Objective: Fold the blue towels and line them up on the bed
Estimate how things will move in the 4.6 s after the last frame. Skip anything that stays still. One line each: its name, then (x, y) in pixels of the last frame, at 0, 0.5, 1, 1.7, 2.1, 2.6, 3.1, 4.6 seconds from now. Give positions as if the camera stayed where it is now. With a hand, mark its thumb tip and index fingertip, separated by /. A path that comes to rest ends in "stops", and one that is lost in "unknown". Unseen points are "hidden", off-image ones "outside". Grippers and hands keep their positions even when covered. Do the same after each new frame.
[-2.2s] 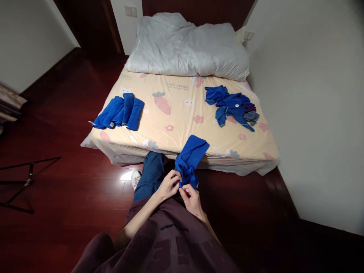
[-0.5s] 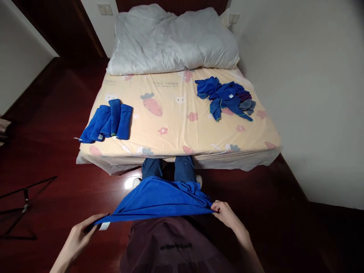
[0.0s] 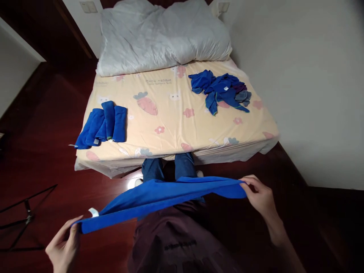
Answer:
blue towel: (165, 196) (162, 197) (158, 184) (167, 163) (182, 163) (188, 93) (178, 126) (176, 123)
left hand: (79, 223)/(82, 216) (75, 229)/(76, 223) (78, 174)/(76, 172) (61, 170)/(63, 170) (102, 133)/(100, 135) (99, 96)/(98, 96) (130, 144)/(129, 145) (163, 138)/(165, 133)
right hand: (239, 182)/(237, 183) (227, 196)/(226, 199) (232, 163)/(231, 165) (254, 154)/(249, 152) (246, 131)/(245, 131) (258, 96)/(256, 92) (228, 137)/(223, 137) (208, 110)/(208, 107)

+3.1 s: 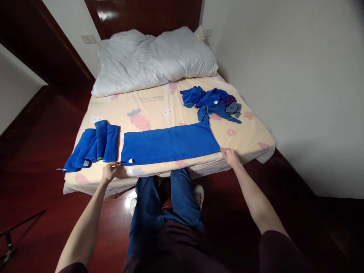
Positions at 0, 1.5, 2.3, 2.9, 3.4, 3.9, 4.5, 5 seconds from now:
left hand: (121, 164)/(121, 165) (157, 155)/(159, 150) (135, 131)/(131, 132) (133, 131)/(129, 132) (132, 128)/(127, 129) (167, 137)/(165, 129) (144, 135)/(139, 130) (145, 137)/(139, 130)
right hand: (222, 151)/(218, 151) (201, 124)/(201, 121) (213, 121)/(213, 121) (205, 123)/(204, 121) (205, 120)/(205, 120) (165, 135)/(162, 130) (193, 128)/(195, 122) (194, 127)/(198, 122)

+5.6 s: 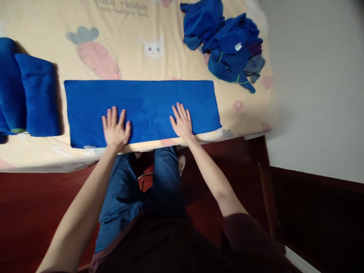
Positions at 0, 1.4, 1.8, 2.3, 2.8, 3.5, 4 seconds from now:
blue towel: (144, 111) (144, 111) (144, 111) (144, 111) (144, 111) (153, 109) (154, 110)
left hand: (132, 123)/(125, 110) (103, 212)/(105, 197) (98, 224)/(102, 208) (88, 244)/(81, 229) (94, 231)/(94, 216) (155, 88)/(156, 82) (155, 86)/(153, 83)
right hand: (172, 118)/(173, 106) (190, 228)/(186, 216) (174, 198)/(173, 188) (165, 174)/(164, 165) (158, 148)/(158, 146) (160, 138)/(156, 139) (159, 139)/(155, 139)

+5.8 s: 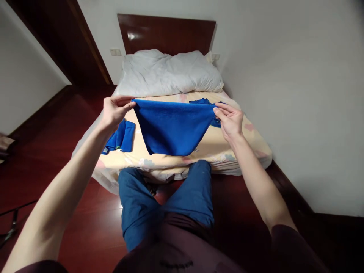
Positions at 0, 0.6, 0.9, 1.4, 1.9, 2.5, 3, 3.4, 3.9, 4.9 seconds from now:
blue towel: (173, 127) (171, 147) (173, 155) (171, 113) (164, 141) (164, 143) (164, 146) (164, 146) (164, 145) (164, 143)
left hand: (139, 102)/(134, 99) (126, 139)/(123, 134) (137, 134)/(136, 131) (140, 110)/(140, 107) (148, 154)/(146, 152) (147, 154)/(145, 153) (155, 159)/(155, 158) (184, 157)/(182, 157) (184, 159)/(186, 158) (186, 160)/(188, 157)
right hand: (213, 108)/(216, 104) (211, 138)/(213, 132) (202, 131)/(205, 127) (197, 114)/(199, 112) (181, 153)/(184, 154) (182, 154)/(184, 153) (180, 152)/(183, 151) (178, 134)/(180, 136) (178, 127)/(179, 129) (179, 126)/(182, 126)

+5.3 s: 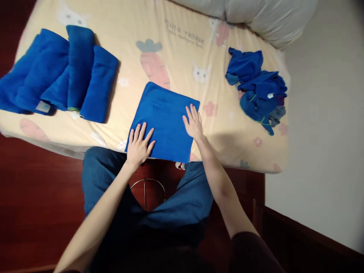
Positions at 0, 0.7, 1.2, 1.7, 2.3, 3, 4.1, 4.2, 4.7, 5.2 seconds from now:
blue towel: (164, 124) (154, 128) (145, 129) (142, 125) (147, 119) (159, 121) (171, 127) (169, 127) (169, 132) (167, 132)
left hand: (156, 142)/(156, 129) (124, 150)/(125, 144) (123, 151)/(126, 151) (118, 144)/(123, 146) (120, 144)/(122, 147) (122, 143)/(118, 136) (120, 150)/(132, 142) (122, 149)/(133, 143) (124, 154)/(136, 149) (121, 152)/(134, 146)
right hand: (184, 116)/(186, 105) (153, 91)/(153, 83) (140, 85)/(147, 86) (137, 75)/(141, 76) (130, 99)/(132, 83) (193, 104)/(202, 95) (183, 159)/(179, 153) (184, 159)/(180, 154) (192, 162)/(186, 156) (188, 161)/(183, 154)

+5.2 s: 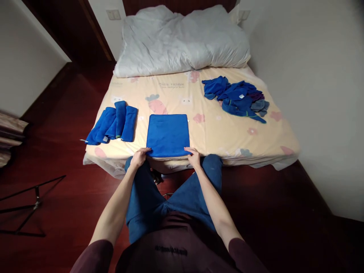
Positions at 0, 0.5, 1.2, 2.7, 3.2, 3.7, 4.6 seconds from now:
right hand: (190, 155)/(184, 150) (189, 148)/(188, 147) (188, 149)/(188, 149) (188, 146)/(189, 146) (187, 145)/(188, 146) (188, 144)/(188, 146) (191, 155)/(189, 148)

